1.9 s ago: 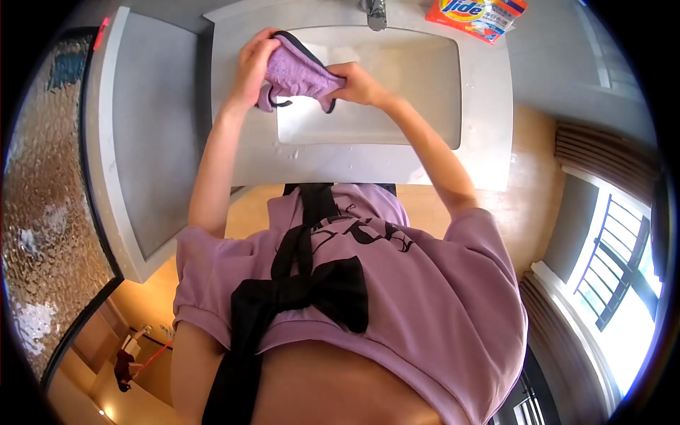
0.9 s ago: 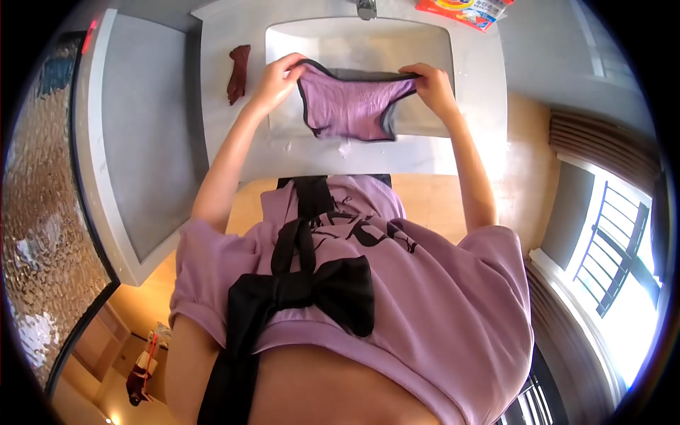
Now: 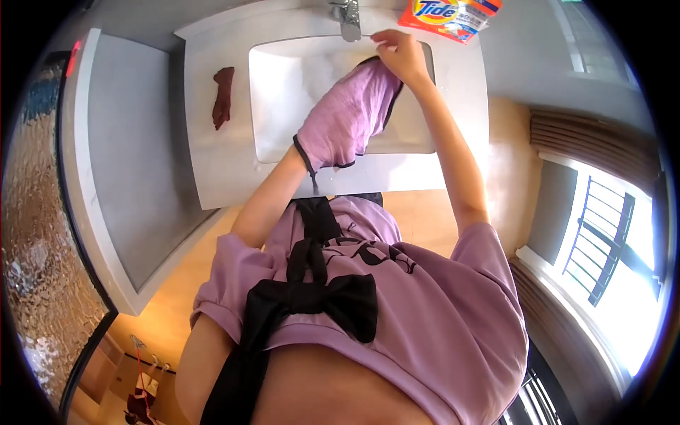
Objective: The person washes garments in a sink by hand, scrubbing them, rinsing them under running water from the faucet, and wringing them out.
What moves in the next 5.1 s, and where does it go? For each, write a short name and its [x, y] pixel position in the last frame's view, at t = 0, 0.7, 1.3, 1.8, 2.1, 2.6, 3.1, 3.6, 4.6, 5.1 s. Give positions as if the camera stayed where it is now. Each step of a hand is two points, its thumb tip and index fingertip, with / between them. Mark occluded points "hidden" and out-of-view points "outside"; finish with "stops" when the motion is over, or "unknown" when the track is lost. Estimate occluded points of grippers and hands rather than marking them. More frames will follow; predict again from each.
purple underwear with black trim: [345, 117] [351, 69] [348, 67] [344, 78] [350, 84] [343, 92] [345, 78] [360, 76] [353, 67] [342, 72]
left hand: [377, 119]/[391, 88] [367, 63]/[368, 62] [370, 68]/[376, 63] [336, 48]/[345, 56] [341, 58]/[352, 63] [342, 58]/[352, 63] [334, 50]/[339, 62] [364, 54]/[366, 62] [332, 54]/[335, 60] [336, 53]/[345, 54]
right hand: [380, 45]/[375, 38] [395, 22]/[385, 20] [381, 52]/[372, 55] [338, 52]/[345, 61] [358, 57]/[360, 68] [340, 53]/[346, 61] [367, 57]/[357, 70] [362, 54]/[363, 63] [373, 36]/[373, 50] [349, 47]/[350, 53]

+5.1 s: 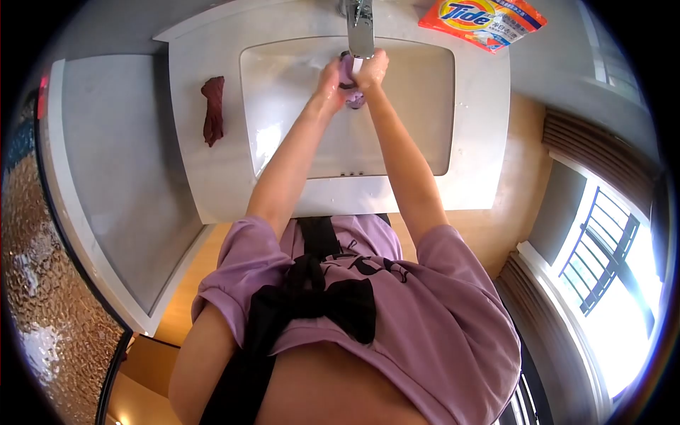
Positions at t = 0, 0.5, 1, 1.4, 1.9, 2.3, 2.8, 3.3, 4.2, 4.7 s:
purple underwear with black trim: [350, 81] [350, 80] [354, 85] [365, 77] [365, 82] [345, 98] [346, 70] [373, 90] [339, 104] [341, 102]
dark maroon underwear: [214, 109] [214, 109] [214, 109] [214, 109] [214, 109] [214, 109] [214, 109] [214, 109] [214, 109] [218, 94]
left hand: [342, 58]/[353, 60] [349, 51]/[360, 56] [365, 62]/[368, 47] [355, 85]/[358, 84] [329, 70]/[339, 83] [347, 67]/[359, 74] [344, 63]/[355, 69] [345, 112]/[345, 105] [257, 112]/[252, 100] [230, 95]/[211, 94]
right hand: [359, 50]/[359, 58] [354, 48]/[360, 52] [357, 82]/[363, 72] [380, 46]/[372, 53] [412, 56]/[396, 57] [342, 65]/[351, 76] [336, 65]/[347, 74] [416, 52]/[405, 53] [340, 96]/[345, 80] [338, 90]/[346, 73]

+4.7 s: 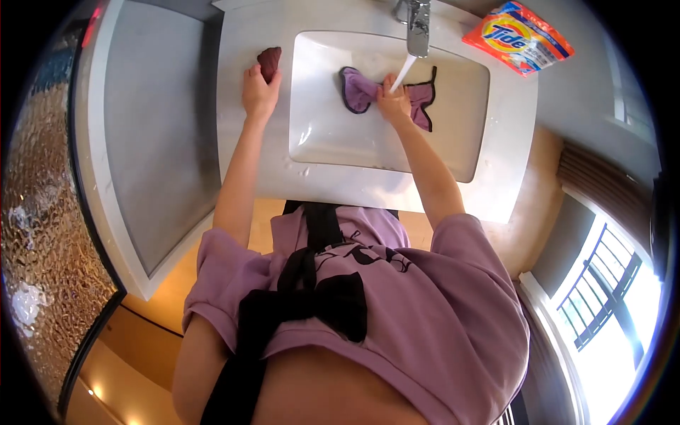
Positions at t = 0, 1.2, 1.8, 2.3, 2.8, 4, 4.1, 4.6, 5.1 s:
purple underwear with black trim: [382, 98] [404, 143] stops
dark maroon underwear: [267, 68] [411, 78] [399, 81] [399, 83] [406, 79] [383, 82] [380, 80] [364, 74] [375, 73]
left hand: [280, 70]/[261, 66] [405, 70]/[402, 64] [385, 59]/[383, 60] [400, 82]/[398, 76] [416, 64]/[402, 65] [364, 52]/[356, 53] [355, 51]/[346, 52] [326, 47]/[315, 49] [344, 44]/[331, 47]
right hand: [378, 89]/[388, 75] [399, 80]/[417, 83] [420, 75]/[422, 64] [395, 86]/[399, 75] [434, 72]/[433, 69] [426, 87]/[427, 84] [425, 82]/[424, 81] [407, 59]/[404, 59] [425, 56]/[423, 56]

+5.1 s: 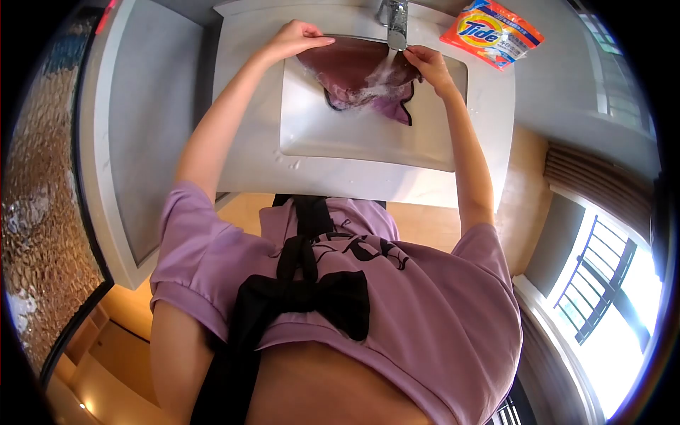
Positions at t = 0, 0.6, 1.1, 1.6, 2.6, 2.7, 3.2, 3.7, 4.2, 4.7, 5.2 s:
dark maroon underwear: [360, 69] [407, 81] [422, 86] [414, 86] [378, 87] [378, 87] [372, 97] [379, 75] [364, 96] [360, 82] [354, 83]
left hand: [332, 42]/[320, 45] [381, 54]/[374, 53] [397, 59]/[392, 56] [381, 57]/[380, 54] [327, 75]/[333, 78] [326, 82]/[331, 81] [376, 83]/[363, 84] [350, 64]/[347, 71] [360, 90]/[370, 91] [330, 74]/[332, 76] [338, 85]/[335, 84]
right hand: [405, 52]/[404, 52] [456, 73]/[454, 72] [473, 81]/[470, 80] [461, 80]/[458, 80] [414, 47]/[412, 36] [418, 71]/[419, 68] [371, 96]/[379, 91] [406, 69]/[407, 71] [355, 89]/[360, 96] [390, 68]/[396, 75] [371, 76]/[373, 69]

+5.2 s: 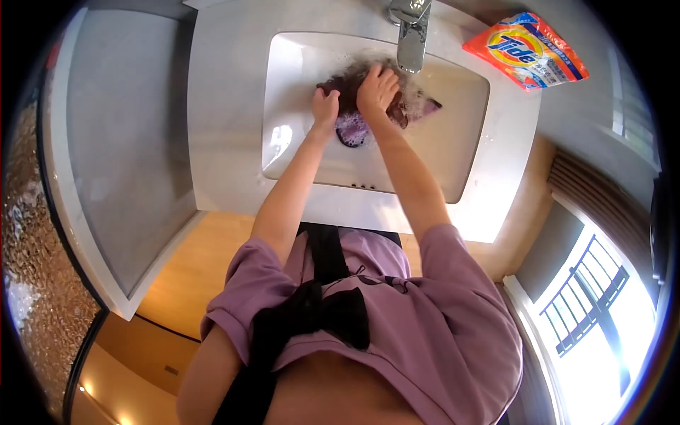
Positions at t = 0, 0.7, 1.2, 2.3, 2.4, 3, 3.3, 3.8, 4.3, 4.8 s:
purple underwear with black trim: [358, 125] [358, 125] [358, 125] [358, 125] [358, 125] [358, 125] [358, 125] [358, 125] [358, 125] [376, 119]
dark maroon underwear: [355, 90] [398, 119] [379, 123] [370, 92] [363, 96] [383, 120] [383, 123] [368, 124] [299, 98] [255, 91]
left hand: [336, 90]/[332, 87] [387, 109]/[397, 123] [378, 109]/[384, 116] [364, 113]/[353, 109] [369, 118]/[356, 111] [369, 90]/[396, 94] [375, 107]/[386, 111] [367, 101]/[382, 103] [294, 74]/[307, 78] [255, 102]/[216, 100]
right hand: [376, 80]/[379, 71] [430, 93]/[425, 93] [383, 92]/[387, 97] [381, 83]/[392, 76] [371, 100]/[375, 91] [394, 100]/[390, 101] [387, 96]/[388, 99] [368, 89]/[373, 93] [421, 101]/[422, 99] [403, 105]/[412, 104]

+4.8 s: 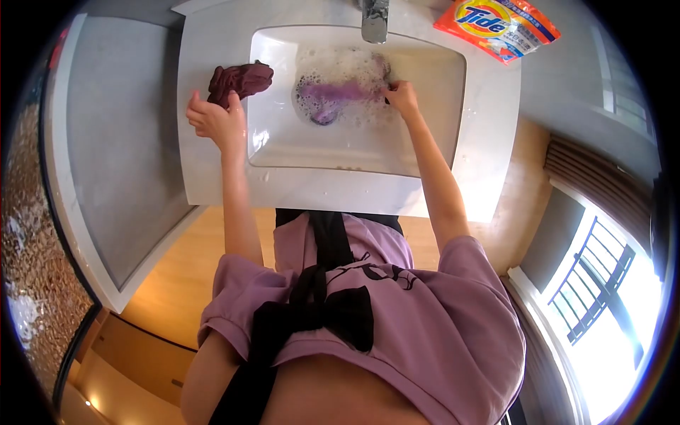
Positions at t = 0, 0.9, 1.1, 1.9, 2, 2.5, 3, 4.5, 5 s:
purple underwear with black trim: [345, 92] [379, 93] [366, 89] [342, 97] [345, 80] [346, 63] [349, 96] [362, 93] [294, 121]
left hand: [234, 91]/[198, 91] [342, 87]/[333, 75] [341, 91]/[328, 82] [325, 95]/[316, 92] [326, 69]/[320, 64] [339, 77]/[340, 69] [336, 105]/[324, 99] [357, 79]/[365, 84] [276, 96]/[293, 97]
right hand: [382, 90]/[391, 89] [395, 85]/[402, 83] [391, 80]/[404, 82] [368, 85]/[374, 90] [369, 68]/[375, 70] [352, 74]/[356, 73] [358, 97]/[368, 100] [362, 64]/[365, 71] [350, 93]/[354, 92]

